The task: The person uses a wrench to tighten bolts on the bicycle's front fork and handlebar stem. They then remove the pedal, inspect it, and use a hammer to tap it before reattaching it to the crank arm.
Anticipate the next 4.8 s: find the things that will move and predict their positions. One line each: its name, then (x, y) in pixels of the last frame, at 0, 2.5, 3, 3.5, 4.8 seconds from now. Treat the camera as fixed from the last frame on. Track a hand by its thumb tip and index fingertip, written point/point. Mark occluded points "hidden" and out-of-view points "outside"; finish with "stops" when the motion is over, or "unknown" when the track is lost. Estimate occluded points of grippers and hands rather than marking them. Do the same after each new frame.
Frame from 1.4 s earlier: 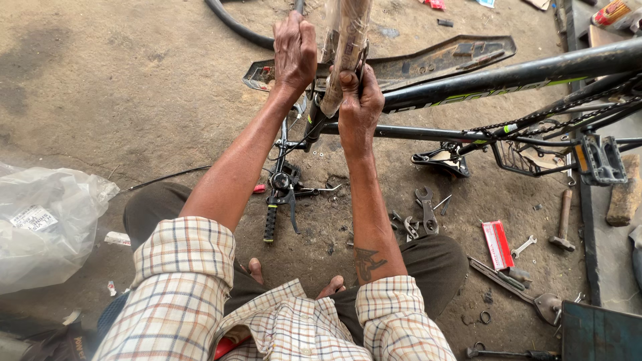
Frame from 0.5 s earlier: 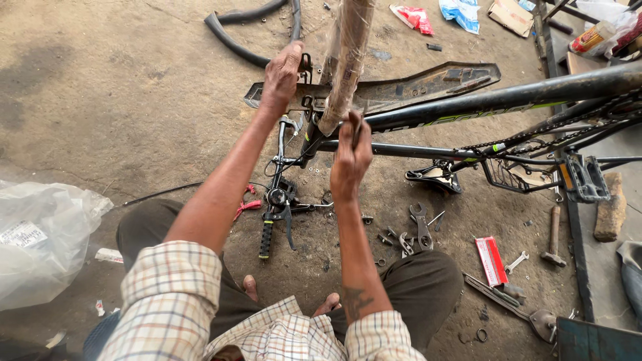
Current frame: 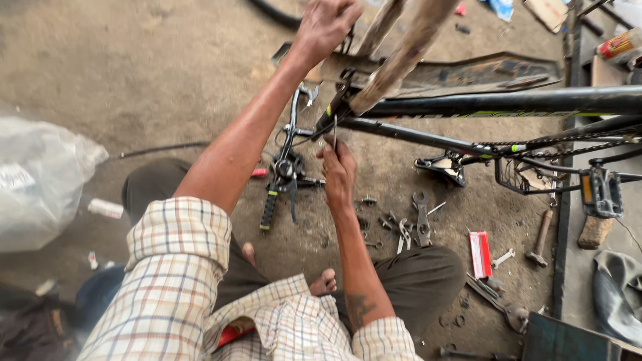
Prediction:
small silver wrench: (335, 135) (329, 108) (307, 123) (345, 169) (371, 183)
plastic-wrapped bicycle front fork: (396, 58) (398, 74) (404, 62) (403, 59) hidden
left hand: (368, 3)/(352, 12) (376, 89)/(366, 47) (372, 70)/(369, 7) (368, 65)/outside unknown
right hand: (330, 146)/(325, 136) (319, 105)/(320, 98) (300, 123)/(296, 123) (344, 179)/(339, 177) (370, 195)/(366, 190)

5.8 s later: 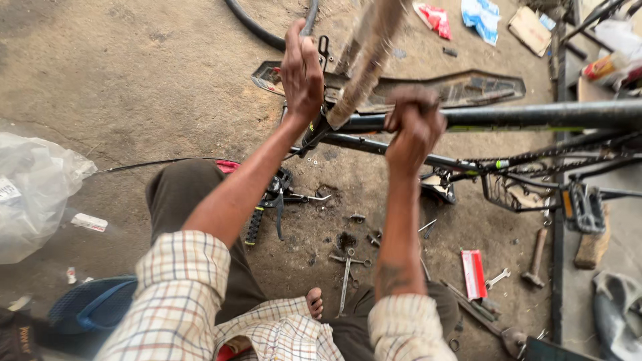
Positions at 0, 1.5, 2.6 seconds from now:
plastic-wrapped bicycle front fork: (366, 62) (430, 64) (417, 53)
dusty black mudguard: (396, 88) (368, 95) (418, 98)
left hand: (306, 42)/(309, 27) (340, 117)/(336, 108) (330, 109)/(334, 106)
right hand: (406, 96)/(393, 96) (348, 42)/(345, 18) (354, 45)/(343, 31)

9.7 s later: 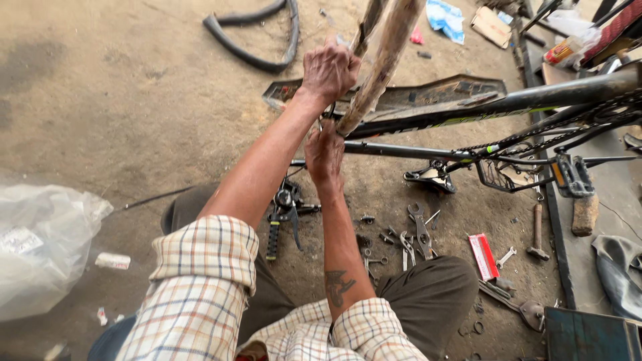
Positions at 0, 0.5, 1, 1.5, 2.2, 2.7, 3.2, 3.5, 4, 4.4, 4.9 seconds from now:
small silver wrench: (321, 124) (319, 129) (332, 133) (345, 136) (335, 139) (332, 153) (331, 150) (332, 149) (333, 137) (335, 134) (337, 130)
plastic-wrapped bicycle front fork: (379, 68) (374, 69) (357, 70) (336, 86) (331, 76) (336, 77) (340, 77) (341, 76) (325, 77) (312, 60) (317, 64)
dusty black mudguard: (401, 98) (399, 101) (393, 101) (373, 94) (379, 96) (378, 95) (383, 95) (384, 96) (368, 94) (369, 91) (370, 96)
left hand: (353, 52)/(344, 63) (351, 55)/(340, 68) (338, 53)/(328, 65) (329, 59)/(324, 50) (319, 65)/(314, 57) (320, 66)/(315, 57) (324, 70)/(318, 61) (324, 71)/(319, 59) (313, 66)/(309, 57) (308, 69)/(303, 65) (313, 73)/(302, 65)
right hand: (317, 130)/(321, 123) (318, 134)/(315, 130) (288, 162)/(284, 165) (347, 144)/(345, 132) (334, 133)/(339, 119) (335, 139)/(338, 127) (334, 137)/(338, 123) (335, 135)/(340, 121) (331, 134)/(335, 121) (323, 128)/(325, 113) (334, 131)/(331, 124)

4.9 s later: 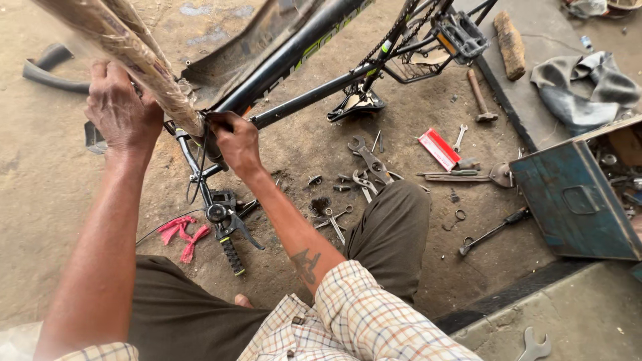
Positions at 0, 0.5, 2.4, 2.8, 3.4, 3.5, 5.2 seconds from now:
plastic-wrapped bicycle front fork: (140, 65) (158, 70) hidden hidden (177, 87) (176, 84) (184, 104)
dusty black mudguard: (226, 65) (225, 67) hidden hidden (226, 68) (225, 67) (221, 82)
right hand: (216, 123)/(209, 117) (221, 121)/(218, 111) (207, 120)/(197, 109) (214, 125)/(208, 126) (219, 117)/(216, 123) (218, 116)/(217, 125) (219, 130)/(222, 131)

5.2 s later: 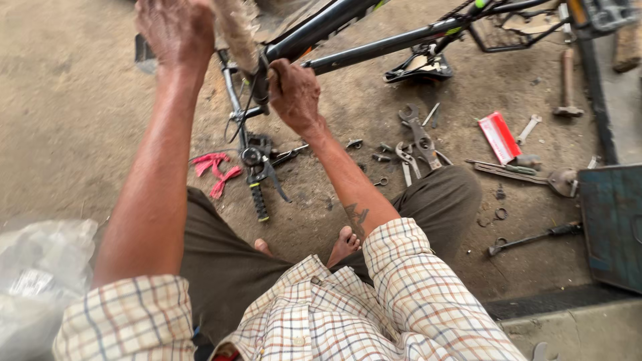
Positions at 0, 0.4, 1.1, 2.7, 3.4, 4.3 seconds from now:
black crank arm: (286, 156) (286, 156) (286, 156) (286, 156) (275, 168) (244, 132)
plastic-wrapped bicycle front fork: (238, 32) (232, 20) (239, 26) stops
dusty black mudguard: (281, 12) outside outside stops
left hand: (181, 8)/outside outside outside unknown
right hand: (269, 69)/(272, 71) (273, 69)/(275, 71) (364, 120)/(364, 111) (346, 82)/(340, 87) (292, 173)/(287, 157) (250, 125)/(248, 121)

